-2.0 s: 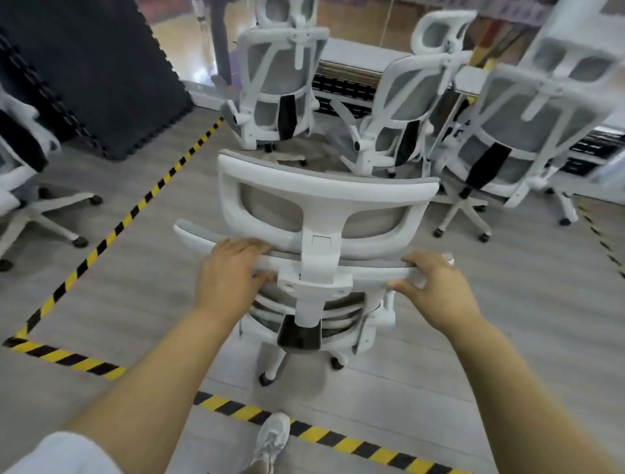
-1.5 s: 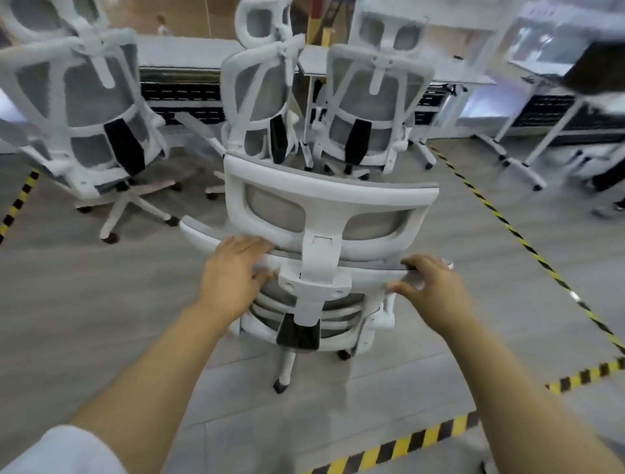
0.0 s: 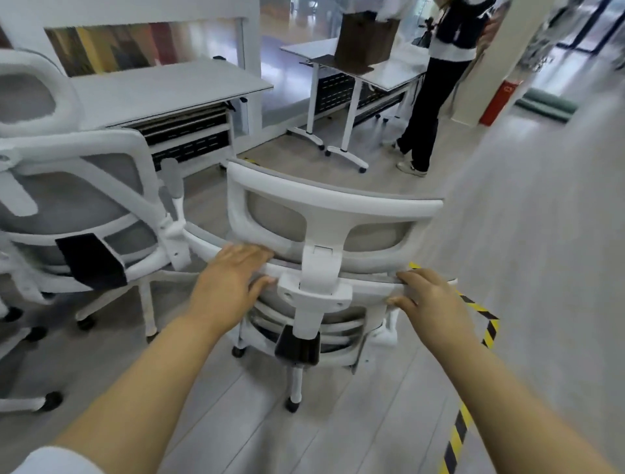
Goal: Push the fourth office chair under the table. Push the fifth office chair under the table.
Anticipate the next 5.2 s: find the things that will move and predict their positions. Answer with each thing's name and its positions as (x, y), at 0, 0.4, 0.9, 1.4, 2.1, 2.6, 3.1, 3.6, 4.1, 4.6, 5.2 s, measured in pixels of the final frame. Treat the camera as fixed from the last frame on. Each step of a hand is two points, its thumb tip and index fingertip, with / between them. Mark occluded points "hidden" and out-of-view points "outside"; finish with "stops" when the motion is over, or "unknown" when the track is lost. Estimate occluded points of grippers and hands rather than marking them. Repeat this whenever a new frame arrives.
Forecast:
white office chair with gray mesh: (311, 293) (328, 228) (310, 175) (273, 134) (255, 113) (251, 107) (255, 114) (255, 114) hidden hidden hidden
left hand: (274, 276)/(268, 259) (301, 199)/(297, 185) (288, 146)/(283, 135) (248, 103)/(247, 93) (232, 85)/(227, 80) (230, 80)/(222, 71) (228, 88)/(220, 92) (204, 206)/(186, 216) outside unknown
right hand: (392, 301)/(400, 281) (392, 217)/(398, 204) (359, 151)/(364, 143) (312, 109)/(316, 105) (287, 85)/(289, 82) (281, 79)/(281, 75) (273, 76)/(265, 69) (251, 163)/(229, 156) (141, 444)/outside unknown

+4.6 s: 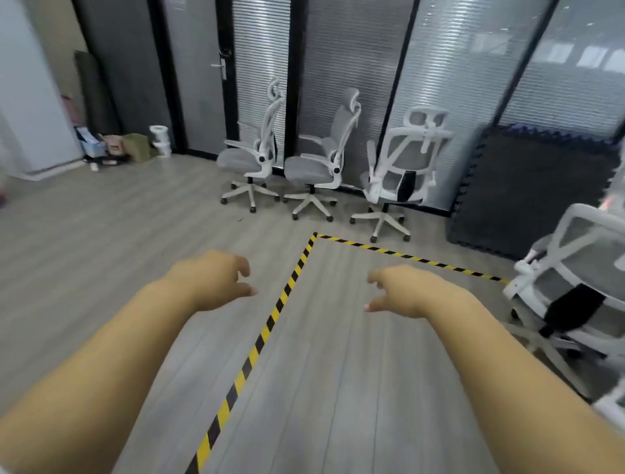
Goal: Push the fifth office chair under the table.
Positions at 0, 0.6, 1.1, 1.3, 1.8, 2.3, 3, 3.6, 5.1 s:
white office chair with gray mesh: (402, 171) (402, 171) (402, 171) (402, 171) (402, 171) (402, 171) (408, 168) (405, 172) (401, 202)
left hand: (260, 284)/(250, 270) (258, 198)/(252, 194) (318, 167)/(315, 165) (343, 161)/(339, 160) (370, 149)/(366, 148) (391, 134)/(389, 134) (415, 131)/(413, 127) (412, 131)/(407, 133) (385, 145)/(388, 145)
right hand: (360, 302)/(363, 274) (322, 208)/(328, 197) (366, 181)/(373, 177) (387, 174)/(393, 172) (407, 155)/(411, 154) (422, 137)/(427, 137) (442, 131)/(444, 128) (435, 135)/(437, 132) (403, 153)/(416, 161)

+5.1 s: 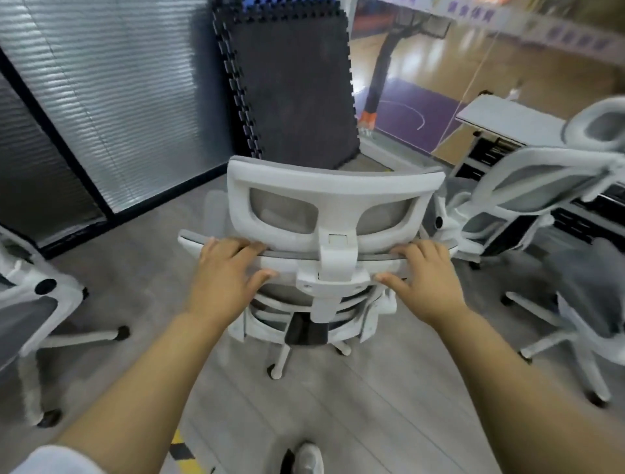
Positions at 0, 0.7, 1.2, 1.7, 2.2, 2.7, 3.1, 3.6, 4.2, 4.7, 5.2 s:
white office chair with gray mesh: (317, 283) (413, 434) outside outside outside outside outside hidden hidden hidden hidden
left hand: (273, 267)/(262, 246) outside/(375, 436) outside outside unknown
right hand: (375, 271)/(392, 251) outside outside unknown

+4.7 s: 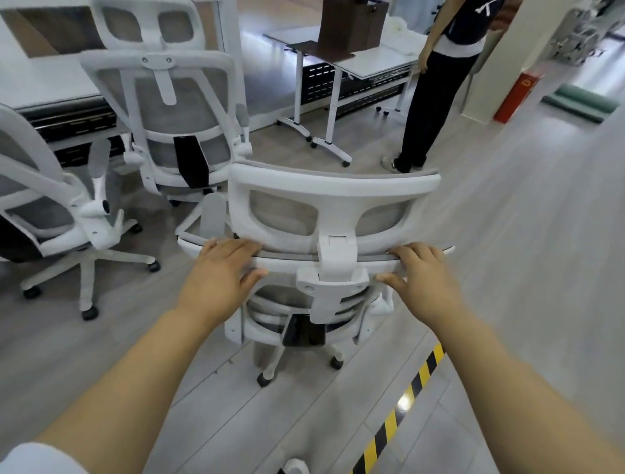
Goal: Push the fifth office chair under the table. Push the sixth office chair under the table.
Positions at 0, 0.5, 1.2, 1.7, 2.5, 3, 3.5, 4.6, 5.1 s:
white office chair with gray mesh: (314, 288) (300, 274) stops
left hand: (267, 270)/(257, 255) (189, 311)/(184, 286) unknown
right hand: (377, 272)/(391, 250) (352, 290)/(372, 271) outside unknown

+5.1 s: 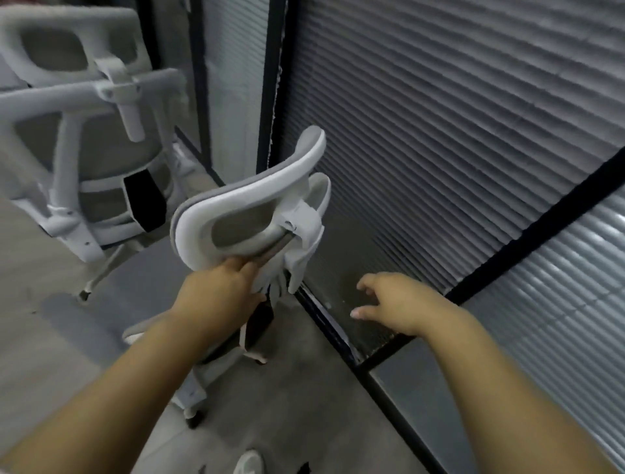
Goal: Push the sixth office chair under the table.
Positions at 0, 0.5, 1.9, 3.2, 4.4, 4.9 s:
white office chair with gray mesh: (220, 283) (233, 289) (112, 452) hidden hidden hidden
left hand: (257, 299)/(259, 265) (274, 277)/(251, 271) outside unknown
right hand: (348, 312)/(354, 282) (328, 215)/(317, 190) (208, 423)/(180, 402) unknown

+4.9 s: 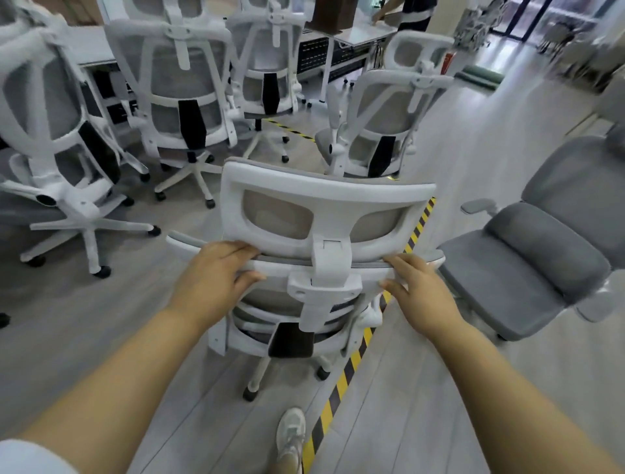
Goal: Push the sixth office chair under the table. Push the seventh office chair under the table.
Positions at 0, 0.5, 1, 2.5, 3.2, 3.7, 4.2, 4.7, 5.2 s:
white office chair with gray mesh: (308, 293) (338, 259) (343, 230) (324, 191) stops
left hand: (263, 275)/(255, 258) (340, 196)/(327, 191) (366, 161)/(351, 162) (384, 165)/(371, 163) (489, 229)/(469, 224) outside/(605, 256) outside outside outside
right hand: (381, 277)/(382, 256) (420, 208)/(419, 193) (426, 162)/(422, 152) (447, 146)/(442, 142) (569, 237)/(556, 225) outside outside outside outside

